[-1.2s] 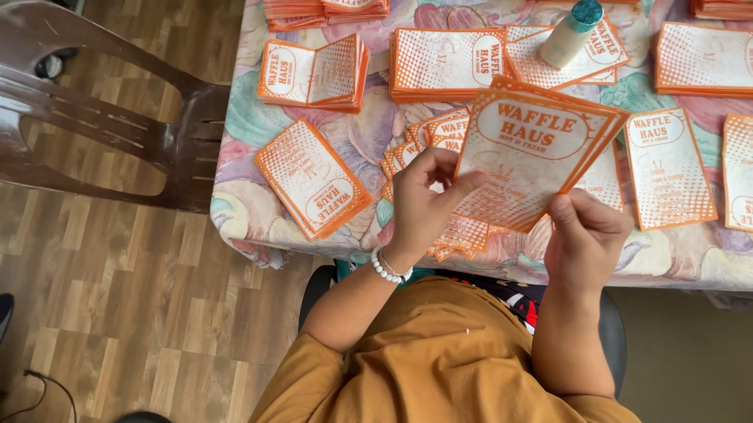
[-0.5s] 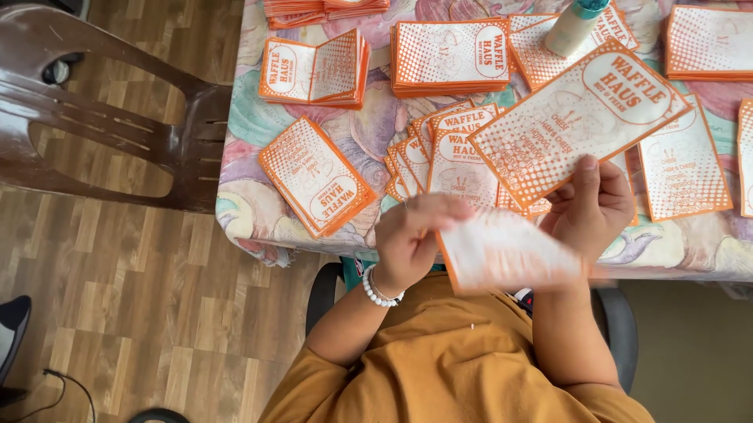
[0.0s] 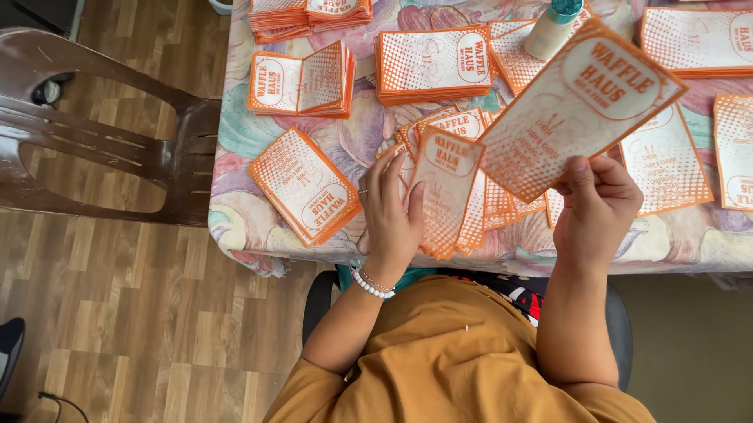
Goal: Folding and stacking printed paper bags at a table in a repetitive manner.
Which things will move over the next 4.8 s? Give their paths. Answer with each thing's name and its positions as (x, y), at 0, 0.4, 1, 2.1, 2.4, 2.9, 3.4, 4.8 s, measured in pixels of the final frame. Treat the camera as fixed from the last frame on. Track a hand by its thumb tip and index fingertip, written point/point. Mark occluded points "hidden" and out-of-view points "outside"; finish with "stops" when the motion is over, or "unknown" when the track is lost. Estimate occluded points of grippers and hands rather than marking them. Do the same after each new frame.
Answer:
orange and white Waffle Haus paper bag: (445, 190) (397, 195) stops
orange and white Waffle Haus paper bag: (579, 112) (543, 121) (557, 127) (498, 76) (537, 85) (475, 139) (410, 137) (410, 137)
orange and white Waffle Haus paper bag: hidden hidden hidden hidden (432, 102) (329, 115) (389, 101) (497, 85)
left hand: (420, 183)/(406, 156) (507, 185)/(490, 136) (518, 181)/(527, 130) (475, 118)/(474, 93) (407, 129)/(411, 116) (316, 157)/(299, 142) (367, 147)/(350, 122) (356, 133)/(353, 123)
right hand: (576, 160)/(575, 172) (539, 175)/(550, 182) (518, 167)/(533, 175) (499, 134)/(508, 143) (546, 123)/(551, 138) (516, 144)/(527, 123) (396, 171)/(412, 137) (490, 94)/(519, 76)

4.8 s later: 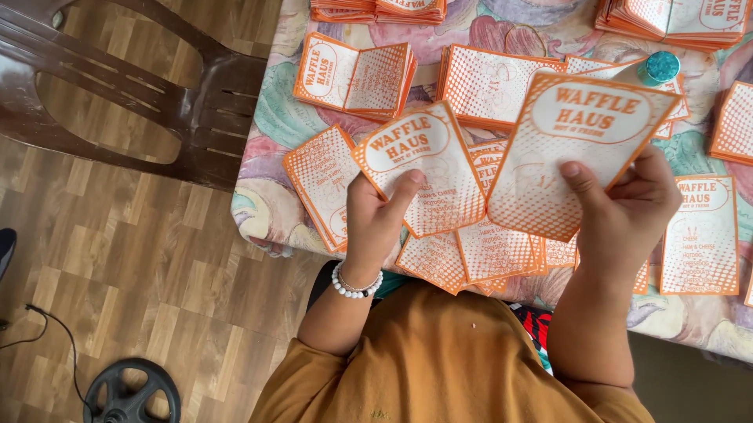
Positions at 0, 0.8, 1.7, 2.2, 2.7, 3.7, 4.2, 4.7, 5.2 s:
orange and white Waffle Haus paper bag: (574, 153) (608, 144) (633, 143) (526, 200) (494, 215) (464, 218) hidden hidden hidden
orange and white Waffle Haus paper bag: (424, 168) (410, 163) (409, 168) (500, 167) hidden hidden hidden hidden hidden
loose stack of Waffle Haus paper bags: (476, 229) (476, 229) (476, 229) (476, 229) (491, 206) (464, 213) (535, 181) (533, 192) (517, 187)
left hand: (417, 173)/(415, 156) (398, 174)/(393, 157) (388, 174)/(381, 157) (518, 214)/(502, 157) (443, 241)/(423, 195) (434, 261)/(404, 215) (431, 237)/(391, 185) (511, 205)/(497, 165) (487, 212)/(491, 179)
right hand: (564, 161)/(601, 151) (594, 154)/(652, 134) (631, 151)/(695, 137) (517, 202)/(515, 183) (502, 229)/(567, 193) (470, 241)/(519, 182) (526, 226)/(546, 197) (518, 198)/(541, 171) (503, 214)/(518, 181)

